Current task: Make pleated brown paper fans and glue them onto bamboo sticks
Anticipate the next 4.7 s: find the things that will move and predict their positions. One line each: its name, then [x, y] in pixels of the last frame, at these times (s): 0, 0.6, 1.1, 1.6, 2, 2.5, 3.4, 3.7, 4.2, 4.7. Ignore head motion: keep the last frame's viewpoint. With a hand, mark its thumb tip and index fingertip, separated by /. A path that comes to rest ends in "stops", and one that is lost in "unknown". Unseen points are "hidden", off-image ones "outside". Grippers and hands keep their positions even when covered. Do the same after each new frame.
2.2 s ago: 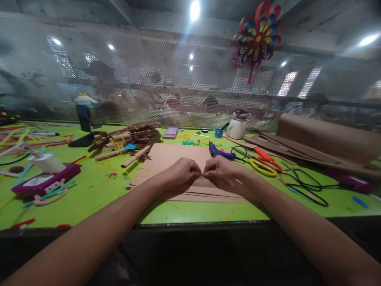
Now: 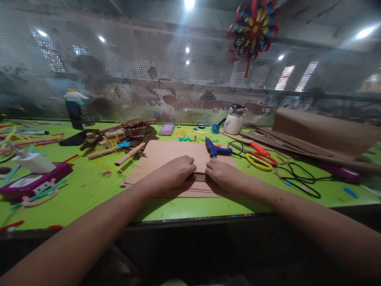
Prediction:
small pleated brown paper strip: [200, 173] [199, 166] [199, 164] [202, 165] [203, 163] [201, 168] [196, 172] [198, 173] stops
left hand: [195, 177]/[191, 179] [195, 165]/[187, 175] [196, 162]/[193, 171] [199, 165]/[193, 174] [197, 166]/[192, 173] [202, 175]/[206, 184] [194, 171]/[193, 173] [198, 170]/[198, 173] [198, 171]/[193, 175] [193, 174]/[189, 176]
right hand: [209, 179]/[210, 180] [208, 172]/[208, 175] [200, 162]/[204, 168] [207, 160]/[211, 165] [212, 151]/[209, 158] [208, 168]/[205, 166] [202, 175]/[200, 178] [202, 174]/[200, 177] [202, 176]/[207, 177] [209, 176]/[211, 177]

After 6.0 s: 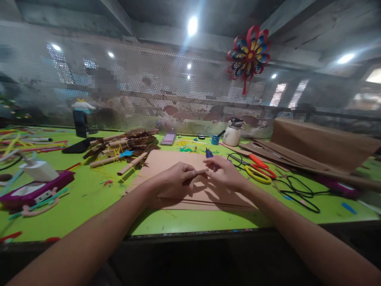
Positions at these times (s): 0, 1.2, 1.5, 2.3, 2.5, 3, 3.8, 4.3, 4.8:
small pleated brown paper strip: [199, 172] [203, 174] [204, 176] [206, 180] [202, 177] [199, 183] [200, 184] [201, 186] [203, 185]
left hand: [201, 173]/[195, 187] [201, 177]/[193, 185] [202, 177]/[198, 185] [207, 185]/[206, 197] [195, 162]/[199, 167] [197, 183]/[196, 187] [197, 182]/[196, 186] [199, 183]/[198, 186] [195, 185]/[194, 188]
right hand: [207, 173]/[203, 166] [207, 171]/[208, 174] [212, 168]/[209, 171] [212, 180]/[209, 179] [208, 180]/[207, 178] [201, 185]/[200, 186] [206, 184]/[205, 186] [206, 186]/[207, 188] [214, 187]/[213, 189]

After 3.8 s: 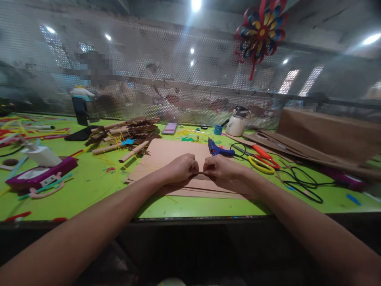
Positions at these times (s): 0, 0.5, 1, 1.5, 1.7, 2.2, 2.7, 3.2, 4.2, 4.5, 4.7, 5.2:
left hand: [198, 171]/[197, 174] [200, 171]/[199, 174] [196, 173]/[195, 176] [197, 175]/[195, 178] [193, 173]/[197, 173] [198, 166]/[195, 175] [201, 167]/[195, 171] [197, 167]/[188, 171] [197, 159]/[198, 165] [200, 171]/[200, 174] stops
right hand: [207, 172]/[206, 175] [207, 175]/[207, 176] [215, 175]/[214, 177] [213, 180]/[215, 180] [213, 180]/[213, 181] [209, 170]/[206, 168] [205, 166]/[206, 171] [210, 167]/[213, 171] [205, 170]/[206, 174] [204, 173]/[202, 175] [202, 173]/[203, 175] [208, 174]/[207, 178]

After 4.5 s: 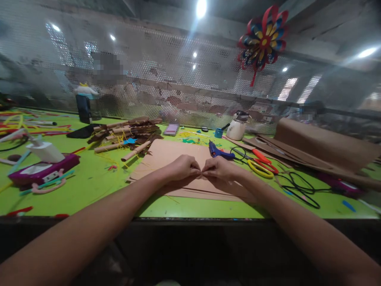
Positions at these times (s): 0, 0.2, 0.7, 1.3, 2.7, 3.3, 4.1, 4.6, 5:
small pleated brown paper strip: [201, 173] [202, 174] [204, 174] [205, 175] [205, 173] [205, 173] [203, 172] [204, 172] [202, 166]
left hand: [201, 173]/[201, 175] [201, 173]/[201, 174] [203, 174]/[201, 176] [199, 173]/[197, 176] [201, 172]/[197, 175] [201, 173]/[198, 175] [200, 172]/[197, 174] [196, 172]/[196, 174] [203, 163]/[198, 179]
right hand: [204, 175]/[203, 177] [203, 175]/[204, 177] [209, 176]/[207, 180] [212, 177]/[212, 178] [212, 175]/[215, 179] [213, 175]/[215, 178] [208, 175]/[212, 176] [214, 178]/[213, 179] [210, 169]/[209, 172]

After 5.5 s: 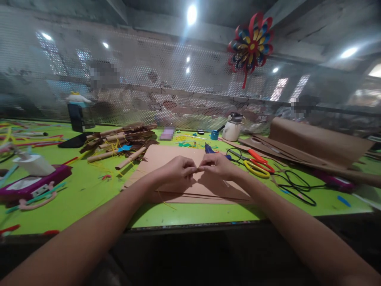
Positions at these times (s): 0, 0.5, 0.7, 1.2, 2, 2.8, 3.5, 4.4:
small pleated brown paper strip: [199, 169] [199, 165] [199, 159] [202, 164] [195, 177] stops
left hand: [200, 173]/[196, 177] [198, 165]/[187, 173] [196, 161]/[191, 172] [197, 162]/[199, 169] [192, 173]/[192, 175] [196, 177]/[194, 181] stops
right hand: [199, 168]/[200, 171] [206, 161]/[211, 167] [214, 154]/[207, 152] [204, 168]/[204, 170] [198, 178]/[199, 180] [202, 178]/[201, 182] [201, 177]/[200, 179] [202, 176]/[200, 178]

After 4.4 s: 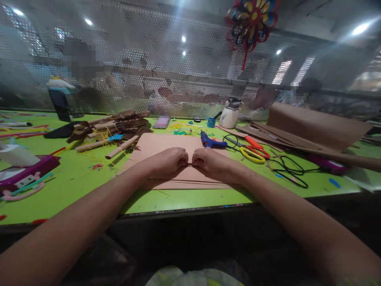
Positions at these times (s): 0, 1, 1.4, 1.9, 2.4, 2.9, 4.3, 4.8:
small pleated brown paper strip: [190, 164] [192, 164] [192, 165] [193, 166] [196, 165] [194, 166] [197, 152] [198, 154]
left hand: [187, 164]/[186, 166] [185, 166]/[186, 168] [185, 166]/[185, 169] [188, 171]/[187, 174] [187, 175]/[183, 178] [186, 169]/[185, 172] [190, 153]/[194, 152] [194, 157]/[197, 157]
right hand: [195, 164]/[194, 166] [200, 166]/[201, 168] [201, 168]/[200, 169] [203, 172]/[204, 174] [203, 163]/[203, 165] [205, 168]/[205, 172] [205, 149]/[203, 158] [204, 154]/[201, 154]

